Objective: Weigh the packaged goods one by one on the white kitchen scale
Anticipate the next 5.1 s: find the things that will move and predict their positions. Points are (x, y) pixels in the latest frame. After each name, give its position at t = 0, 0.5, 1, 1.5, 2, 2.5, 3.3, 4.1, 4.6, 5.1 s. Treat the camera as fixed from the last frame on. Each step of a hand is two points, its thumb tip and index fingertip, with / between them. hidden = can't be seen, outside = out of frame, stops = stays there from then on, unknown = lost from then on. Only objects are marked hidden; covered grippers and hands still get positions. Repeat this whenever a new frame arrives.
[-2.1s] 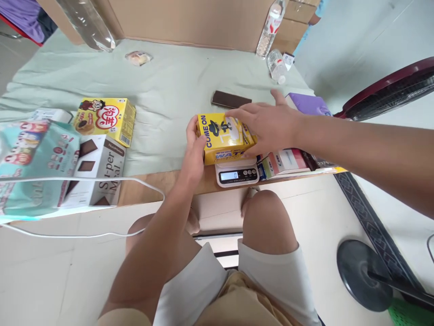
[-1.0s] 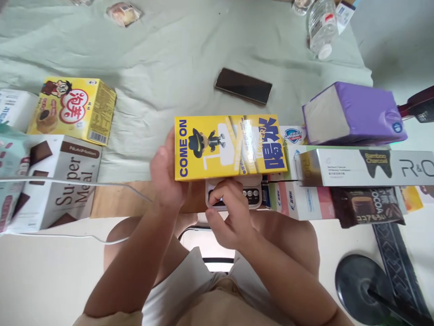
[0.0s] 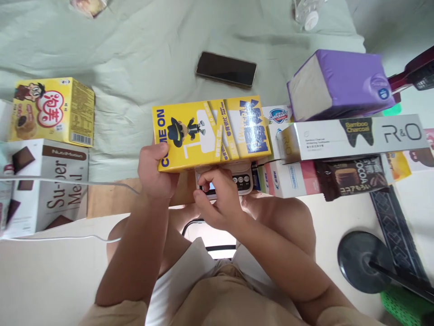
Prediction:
yellow COME ON box: (212, 133) (206, 131) (163, 108) (108, 143) (86, 38) outside (295, 54) (297, 65) stops
pink and teal wet wipes pack: (4, 186) (4, 186) (4, 186) (4, 186) (4, 186) (4, 186) (4, 186) (4, 186) (4, 186) outside
left hand: (171, 137)/(178, 137) (172, 132)/(169, 127) (116, 118)/(119, 111) (58, 157)/(58, 119) outside/(52, 84) (199, 80)/(213, 80) (278, 50)/(290, 38) (236, 9)/(244, 2) unknown
right hand: (198, 190)/(199, 190) (195, 192)/(195, 190) (197, 195)/(196, 195) (144, 193)/(65, 149) (181, 104)/outside (305, 32)/outside (317, 42)/(310, 36) unknown

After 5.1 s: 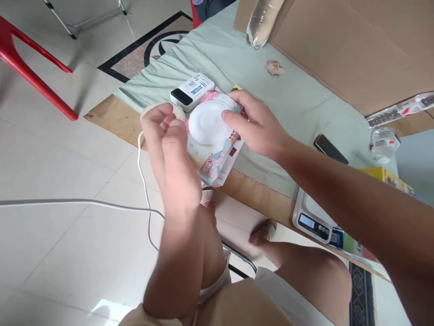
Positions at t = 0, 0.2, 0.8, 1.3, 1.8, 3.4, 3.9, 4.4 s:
pink and teal wet wipes pack: (213, 136) (214, 139) (341, 200) (363, 200) (363, 200) outside outside outside
left hand: (175, 126)/(175, 117) (175, 150)/(206, 121) (380, 197)/(370, 183) (344, 199)/(337, 195) (344, 197)/(336, 196) outside outside outside
right hand: (218, 114)/(216, 108) (259, 143)/(256, 117) (356, 165)/(351, 171) (347, 248)/(346, 236) (351, 253)/(350, 239) outside outside outside

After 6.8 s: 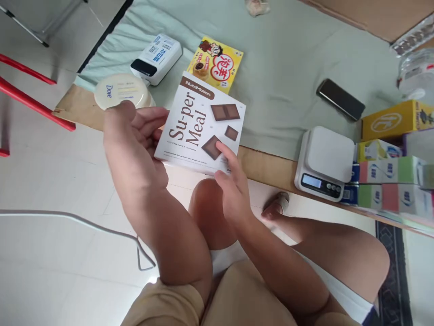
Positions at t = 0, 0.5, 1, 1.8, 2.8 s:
white Super Meal box: (201, 125) (372, 141) (378, 143) (378, 143) (382, 146)
left hand: (117, 99)/(158, 112) (371, 137)/(350, 126) (329, 142)/(318, 128) (352, 154)/(329, 136) (348, 144)/(335, 144)
right hand: (213, 172)/(212, 145) (394, 186)/(376, 165) (360, 240)/(348, 231) (358, 213)/(340, 201) (367, 218)/(361, 215)

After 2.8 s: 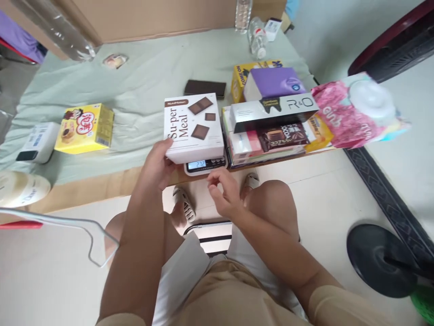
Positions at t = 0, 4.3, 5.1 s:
white Super Meal box: (193, 127) (223, 21) hidden
yellow cream puff snack box: (85, 128) (85, 128) (83, 139)
left hand: (173, 138)/(176, 140) (163, 72)/(182, 60) (55, 156)/(78, 155)

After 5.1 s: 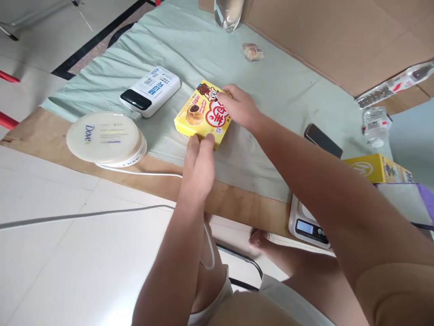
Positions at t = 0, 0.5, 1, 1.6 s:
yellow cream puff snack box: (205, 113) (336, 184) (342, 202) (342, 202)
right hand: (214, 91)/(220, 96) (365, 229)/(388, 208) (375, 288)/(400, 270) (342, 254)/(354, 255)

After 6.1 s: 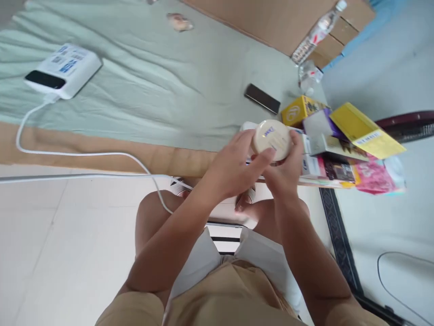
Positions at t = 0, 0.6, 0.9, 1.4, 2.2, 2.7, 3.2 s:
round cream Dove jar: (271, 141) (281, 136) (281, 136) (281, 136) (268, 139) (296, 99) (284, 110)
left hand: (269, 150)/(264, 142) (259, 147)/(256, 128) (262, 163)/(256, 167) (260, 152)/(251, 169) (243, 145)/(245, 148) (263, 133)/(261, 132) (269, 133)/(268, 134)
right hand: (252, 159)/(291, 134) (267, 195)/(293, 170) (281, 201)/(288, 186) (272, 188)/(260, 194) (267, 157)/(257, 122) (290, 115)/(297, 81) (279, 120)/(285, 102)

